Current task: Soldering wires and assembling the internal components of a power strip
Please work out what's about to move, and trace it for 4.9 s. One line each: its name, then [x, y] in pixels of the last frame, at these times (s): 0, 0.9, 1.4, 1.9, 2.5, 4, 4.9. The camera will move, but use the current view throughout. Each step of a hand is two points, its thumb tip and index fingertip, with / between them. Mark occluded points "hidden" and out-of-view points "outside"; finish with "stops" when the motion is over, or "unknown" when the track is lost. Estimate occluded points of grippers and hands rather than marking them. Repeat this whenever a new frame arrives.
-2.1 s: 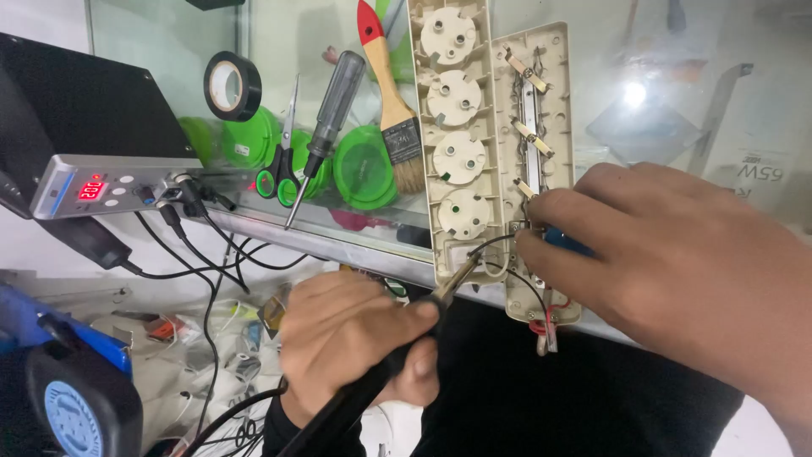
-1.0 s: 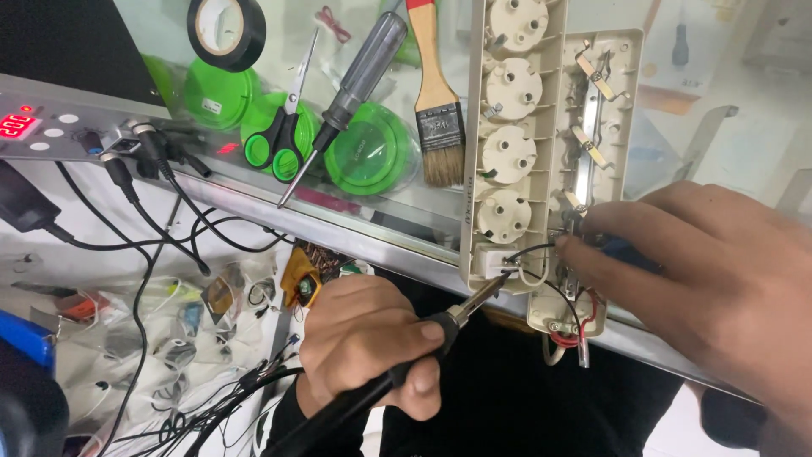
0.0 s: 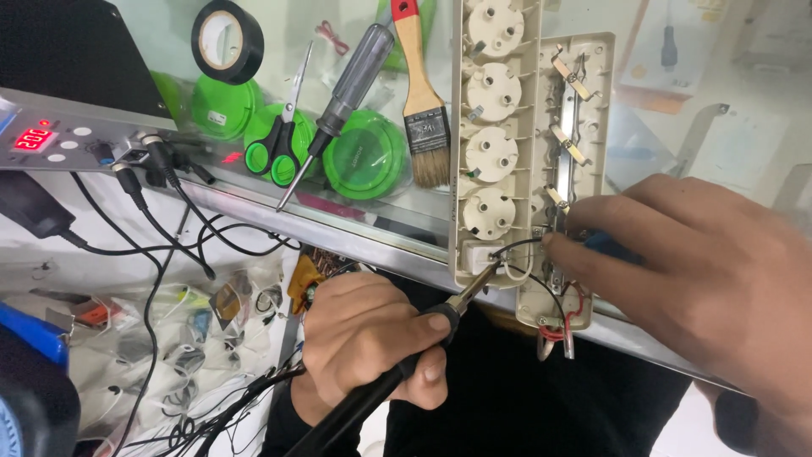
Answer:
black-handled soldering iron: [406, 363] [278, 373] [282, 387] [285, 366] [331, 348] [451, 377] [464, 379]
blue solder wire spool: [606, 246] [681, 213] outside [703, 369] hidden hidden hidden
left hand: [443, 353]/[439, 322] [302, 386]/[315, 337] [277, 401]/[289, 373] [274, 384]/[285, 358] [316, 383]/[328, 340] [472, 394]/[457, 378] [485, 396]/[475, 376]
right hand: [588, 253]/[561, 239] [634, 252]/[593, 204] outside [656, 324]/[665, 332] [570, 291]/[571, 268] [553, 279]/[567, 273] [552, 264]/[562, 269]

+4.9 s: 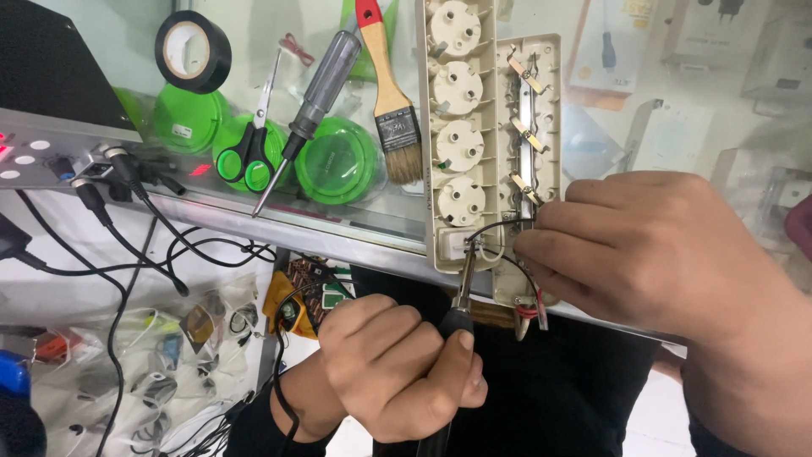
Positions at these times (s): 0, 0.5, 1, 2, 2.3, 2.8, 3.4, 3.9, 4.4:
black-handled soldering iron: [450, 349] [453, 348] [450, 347] [485, 359] stops
left hand: [471, 363]/[460, 345] [479, 366]/[465, 344] [474, 364]/[461, 340] [507, 343]/[485, 369] [517, 354]/[490, 371] [515, 352]/[490, 367] stops
right hand: [522, 238]/[532, 243] [523, 241]/[530, 243] [523, 236]/[532, 240] [533, 234]/[541, 244] [535, 239]/[538, 242] [536, 232]/[545, 249] [529, 236]/[541, 254] [527, 230]/[545, 255] [531, 231]/[549, 259]

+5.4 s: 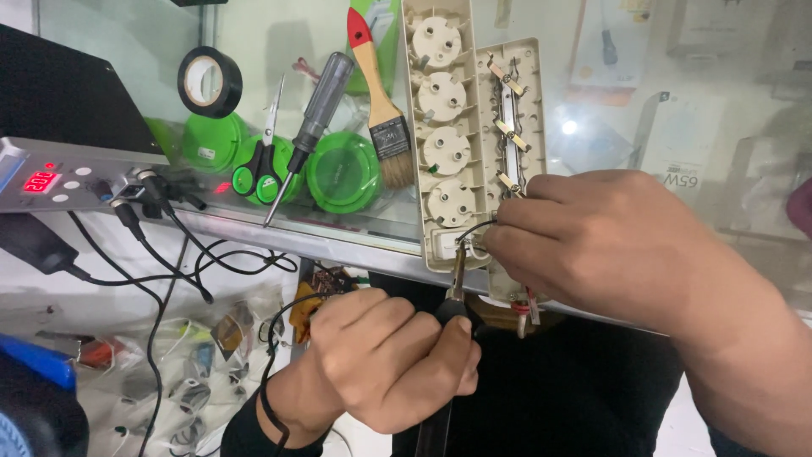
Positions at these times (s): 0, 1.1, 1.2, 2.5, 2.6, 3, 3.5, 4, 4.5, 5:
black-handled soldering iron: [447, 340] [285, 369] [285, 363] [395, 334] [396, 334] [398, 335] [396, 334] [400, 334] [399, 334] [262, 383]
left hand: [480, 354]/[460, 326] [294, 382]/[292, 363] [291, 378]/[290, 359] [417, 338]/[406, 307] [417, 336]/[406, 306] [417, 342]/[410, 311] [419, 336]/[407, 303] [422, 337]/[415, 303] [417, 338]/[414, 302] [272, 404]/[283, 381]
right hand: [513, 225]/[525, 250] [495, 254]/[495, 239] [491, 251]/[496, 241] [492, 235]/[502, 228] [493, 233]/[502, 228] [496, 232]/[505, 230] [496, 232]/[508, 231] [498, 236]/[508, 232] [499, 237]/[506, 232] [581, 163]/[592, 172]

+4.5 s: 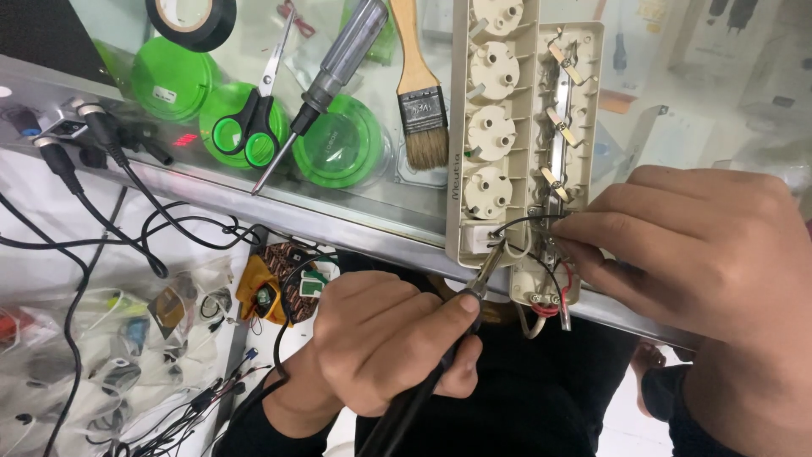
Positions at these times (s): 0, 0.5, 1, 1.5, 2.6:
black-handled soldering iron: [450, 335] [251, 378] [360, 387] [346, 367] [175, 334]
blue solder wire spool: hidden [739, 197] [694, 273] [690, 265] [690, 265]
left hand: [472, 340]/[469, 299] [264, 403]/[275, 375] [363, 413]/[367, 388] [358, 408]/[360, 376] [183, 343]/[172, 318]
right hand: [559, 232]/[566, 228] [654, 162]/[670, 173] [674, 271]/[681, 268] [633, 456]/[614, 434] [579, 327]/[571, 326]

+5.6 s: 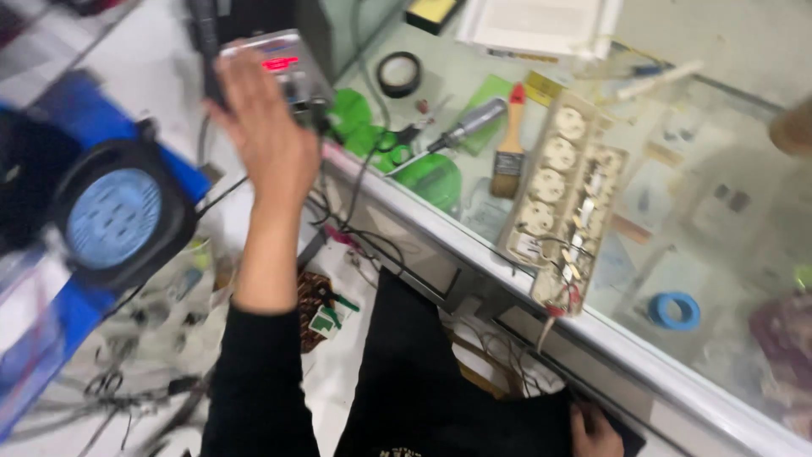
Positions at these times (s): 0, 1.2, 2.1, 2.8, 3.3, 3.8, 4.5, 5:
cream power strip socket cover: [551, 175] [551, 175] [556, 171] [565, 170] [578, 167] [578, 171] [589, 180] [603, 183]
left hand: [300, 141]/[254, 58] [513, 192]/[516, 185] [511, 237]/[508, 212] [536, 253]/[523, 201] [540, 260]/[535, 206] [530, 257]/[529, 208] [560, 252]/[557, 203] [593, 289]/[597, 258]
right hand: [574, 407]/[577, 406] [661, 219]/[655, 205] [650, 221]/[640, 204] [647, 231]/[626, 199] [639, 229]/[632, 203] [638, 226]/[631, 201] [636, 236]/[632, 204] [628, 246]/[626, 205]

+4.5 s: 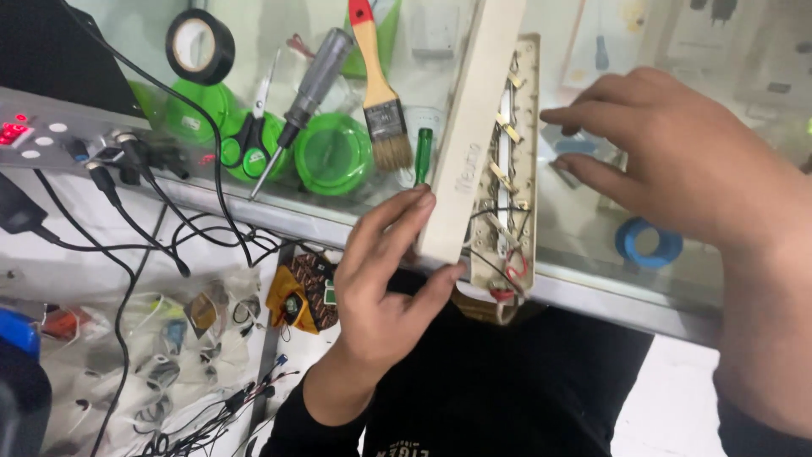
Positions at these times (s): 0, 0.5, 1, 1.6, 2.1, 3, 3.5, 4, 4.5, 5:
cream power strip socket cover: [475, 127] [489, 152] [475, 165] [465, 164] [461, 178] [488, 165] [472, 161] [469, 172] [426, 145] [433, 134]
power strip base with metal contacts and wires: [510, 168] [510, 168] [510, 168] [510, 168] [543, 196] [497, 177] [480, 154] [471, 171] [454, 136] [454, 135]
left hand: [459, 259]/[426, 202] [505, 309]/[495, 271] [469, 300]/[477, 277] [459, 289]/[465, 279] [430, 306]/[424, 246] [506, 267]/[451, 199] [475, 254]/[429, 192] [429, 243]/[397, 168] [414, 242]/[385, 174] [415, 224]/[393, 157]
right hand: [567, 169]/[553, 122] [559, 187]/[544, 128] [590, 358]/[581, 315] [523, 295]/[531, 302] [520, 327]/[521, 285] [537, 306]/[513, 291] [490, 306]/[497, 279] [483, 303]/[496, 285] [482, 295]/[494, 280] [483, 293]/[495, 280]

